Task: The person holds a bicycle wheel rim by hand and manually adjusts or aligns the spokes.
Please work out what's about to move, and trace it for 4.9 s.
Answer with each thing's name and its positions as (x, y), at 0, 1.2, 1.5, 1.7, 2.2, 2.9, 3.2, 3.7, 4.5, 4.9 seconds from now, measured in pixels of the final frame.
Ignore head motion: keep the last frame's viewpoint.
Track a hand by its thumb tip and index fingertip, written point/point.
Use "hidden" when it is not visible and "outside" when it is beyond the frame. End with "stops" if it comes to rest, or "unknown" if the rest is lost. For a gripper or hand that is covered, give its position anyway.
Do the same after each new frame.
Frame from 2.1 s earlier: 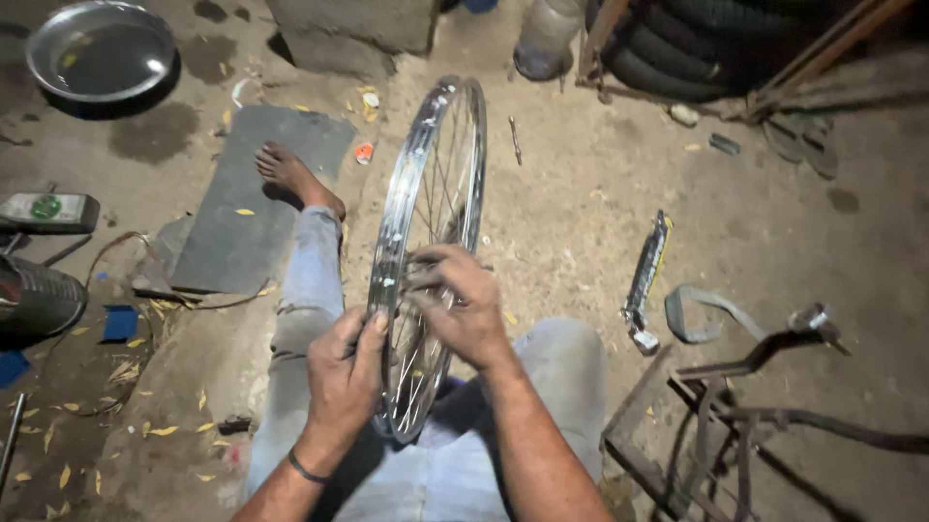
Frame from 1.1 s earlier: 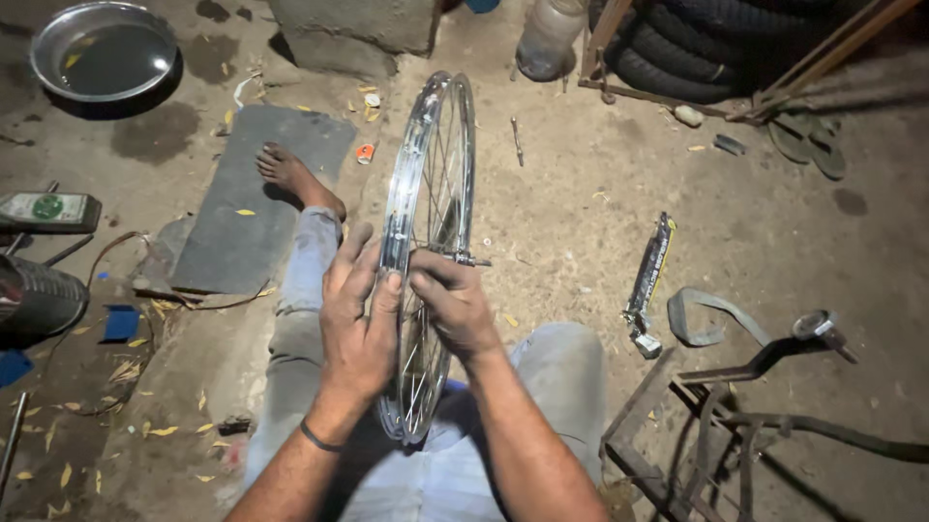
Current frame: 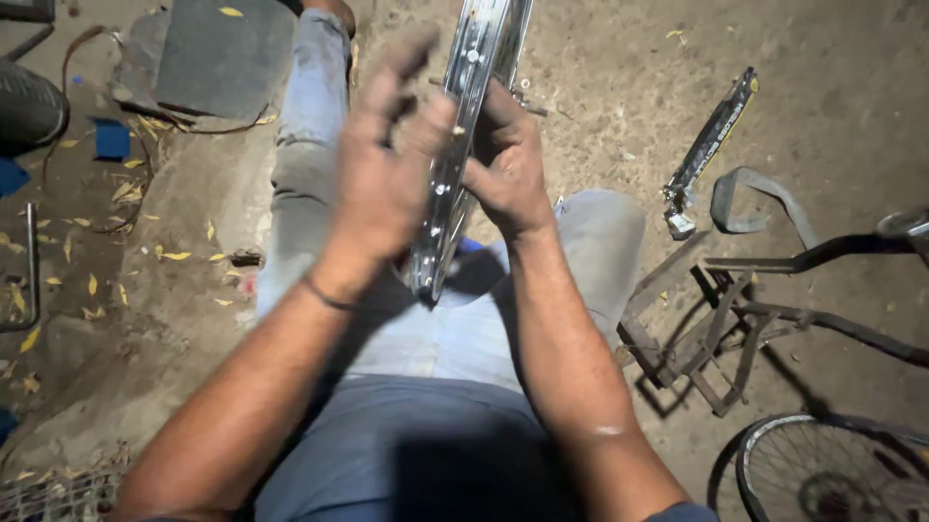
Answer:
chrome spoked bicycle wheel: (472, 116) (461, 118) (468, 89) (459, 89) (481, 93) (456, 166) (451, 188) (459, 170) (465, 93) (488, 95)
left hand: (442, 96)/(427, 34) (350, 1)/outside outside outside (433, 118)/outside (449, 174)/(442, 135) (429, 153)/(423, 142) (442, 150)/(429, 136) (419, 177)/(400, 115) (431, 225)/(396, 168)
right hand: (446, 157)/(446, 94) (432, 168)/(435, 102) (429, 183)/(424, 122) (426, 182)/(418, 129) (441, 184)/(446, 138) (428, 156)/(447, 126) (439, 172)/(448, 139) (434, 134)/(445, 127) (432, 193)/(447, 146) (421, 189)/(415, 149)

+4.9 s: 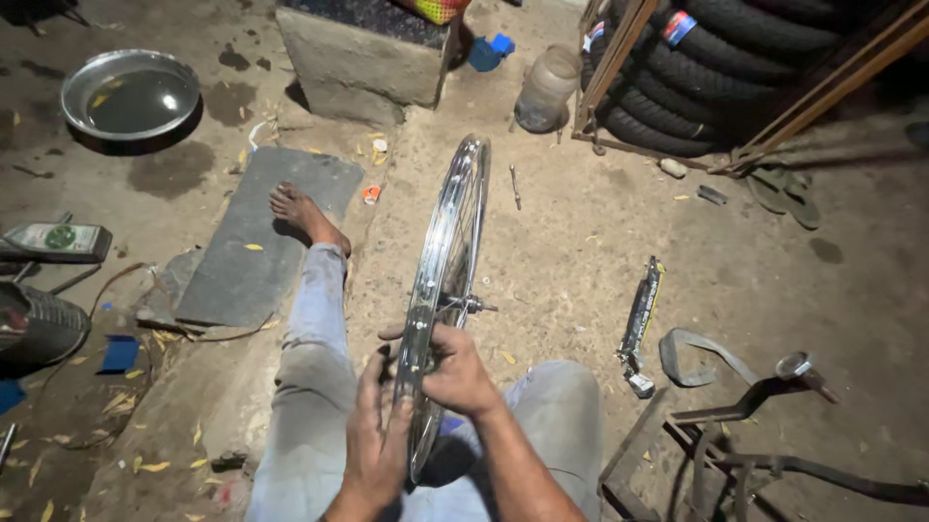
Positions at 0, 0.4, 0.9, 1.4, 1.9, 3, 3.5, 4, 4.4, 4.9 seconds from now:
chrome spoked bicycle wheel: (443, 297) (447, 297) (446, 321) (436, 331) (432, 314) (446, 292) (444, 297) (444, 298) (438, 304) (427, 311)
small metal spoke key: hidden hidden hidden (465, 302) (434, 319) hidden hidden hidden hidden hidden
left hand: (404, 402)/(374, 357) (411, 390)/(416, 389) (418, 367)/(422, 359) (418, 360)/(421, 361) (415, 310)/(403, 310) (429, 332)/(417, 299) (421, 336)/(400, 297) (423, 335)/(398, 297) (403, 367)/(391, 347) (417, 299)/(413, 312)
right hand: (395, 373)/(390, 341) (417, 355)/(428, 326) (443, 345)/(449, 331) (455, 328)/(469, 316) (442, 329)/(438, 308) (417, 349)/(424, 322) (408, 348)/(420, 325) (404, 334)/(411, 321) (420, 378)/(430, 368) (432, 343)/(442, 312)

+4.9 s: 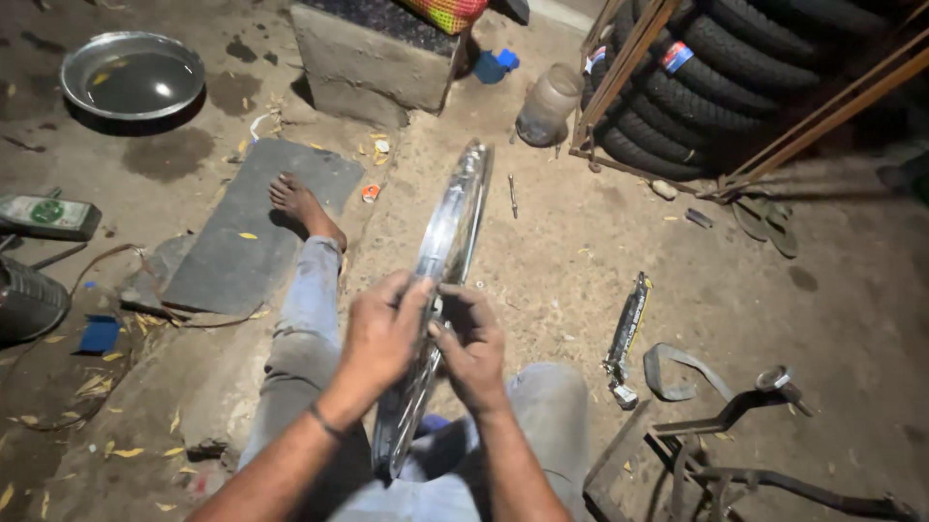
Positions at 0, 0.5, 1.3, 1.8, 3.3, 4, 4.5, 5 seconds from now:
chrome spoked bicycle wheel: (434, 297) (440, 291) (457, 291) (455, 284) (426, 293) (426, 289) (431, 293) (431, 295)
left hand: (427, 283)/(421, 297) (429, 296)/(412, 260) (441, 299)/(413, 259) (440, 298)/(416, 259) (409, 307)/(410, 312) (416, 301)/(396, 264) (421, 303)/(399, 268) (423, 301)/(402, 270)
right hand: (436, 329)/(448, 300) (436, 299)/(411, 286) (446, 335)/(450, 315) (453, 323)/(450, 295) (431, 332)/(443, 303) (433, 322)/(426, 311) (428, 341)/(442, 321) (425, 325)/(436, 316)

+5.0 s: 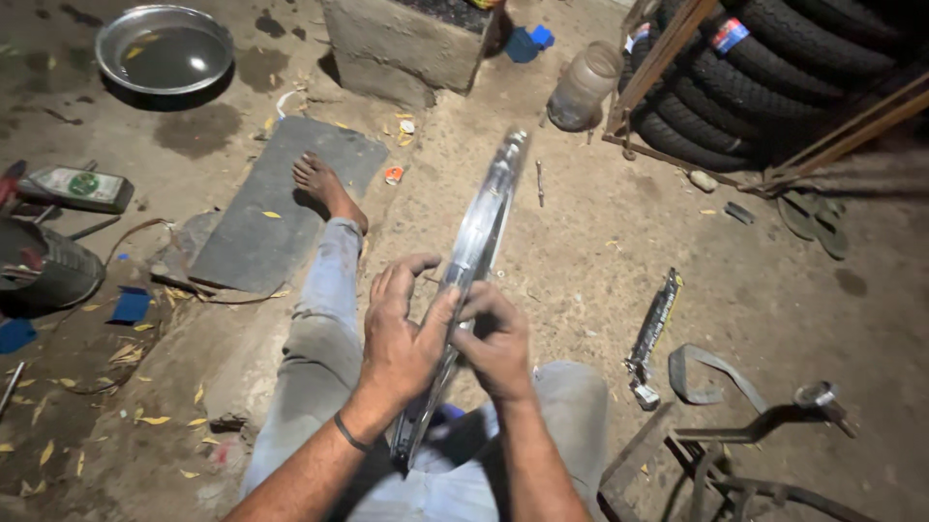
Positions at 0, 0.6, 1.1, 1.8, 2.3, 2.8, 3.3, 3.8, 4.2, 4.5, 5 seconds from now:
chrome spoked bicycle wheel: (460, 287) (454, 291) (458, 285) (454, 281) (462, 282) (460, 284) (452, 284) (457, 276) (464, 271) (464, 266) (475, 270)
left hand: (453, 294)/(432, 260) (427, 326)/(414, 310) (453, 279)/(440, 287) (447, 289)/(433, 251) (453, 291)/(427, 248) (448, 292)/(418, 251) (441, 293)/(417, 258) (429, 304)/(428, 307) (442, 306)/(418, 266) stops
right hand: (452, 317)/(463, 309) (432, 331)/(440, 322) (457, 312)/(461, 283) (467, 297)/(457, 282) (444, 314)/(450, 285) (452, 319)/(456, 301) (451, 326)/(462, 305) (452, 312)/(450, 287) (465, 295)/(451, 280) (464, 300)/(451, 288) (430, 314)/(434, 289)

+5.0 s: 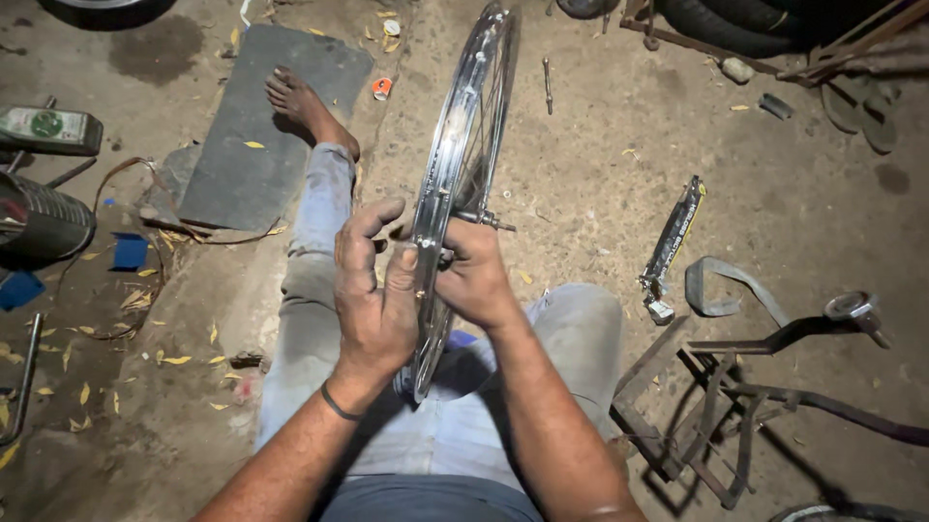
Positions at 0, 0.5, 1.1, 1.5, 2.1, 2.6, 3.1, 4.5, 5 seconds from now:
chrome spoked bicycle wheel: (454, 203) (458, 207) (455, 208) (444, 223) (432, 206) (427, 201) (432, 204) (468, 216) (464, 225)
left hand: (411, 250)/(389, 208) (413, 244)/(391, 203) (411, 287)/(383, 246) (421, 264)/(423, 268) (407, 230)/(389, 190) (400, 241)/(366, 190) (411, 249)/(369, 192) (451, 268)/(438, 246) (451, 272)/(440, 199)
right hand: (408, 255)/(411, 226) (411, 241)/(420, 218) (408, 259)/(410, 232) (440, 240)/(448, 223) (430, 241)/(425, 214) (429, 224)/(412, 208) (393, 241)/(403, 204) (461, 236)/(457, 183) (456, 236)/(472, 241)

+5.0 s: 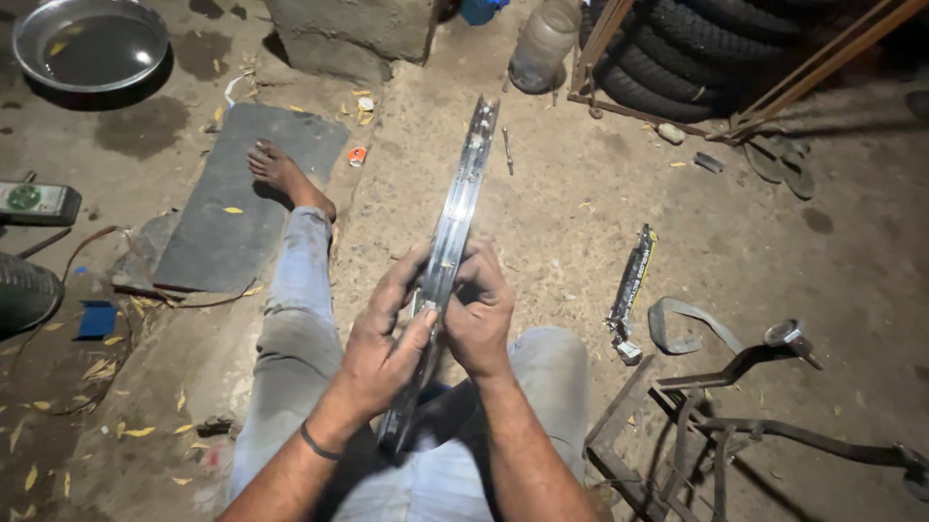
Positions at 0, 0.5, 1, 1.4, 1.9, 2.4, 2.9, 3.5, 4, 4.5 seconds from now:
chrome spoked bicycle wheel: (443, 273) (424, 266) (429, 269) (433, 267) (444, 265) (451, 273) (453, 278) (428, 263) (431, 266) (423, 267)
left hand: (432, 314)/(421, 250) (413, 293)/(402, 242) (416, 304)/(408, 258) (422, 308)/(411, 262) (425, 310)/(403, 269) (422, 336)/(391, 292) (429, 325)/(419, 335) (419, 297)/(419, 273) (424, 305)/(423, 283) (413, 297)/(414, 278)
right hand: (436, 283)/(450, 288) (429, 295)/(424, 274) (435, 308)/(429, 297) (409, 289)/(423, 270) (413, 296)/(424, 284) (411, 293)/(424, 273) (448, 268)/(457, 258) (439, 282)/(450, 262) (434, 276)/(412, 277) (403, 298)/(411, 265)

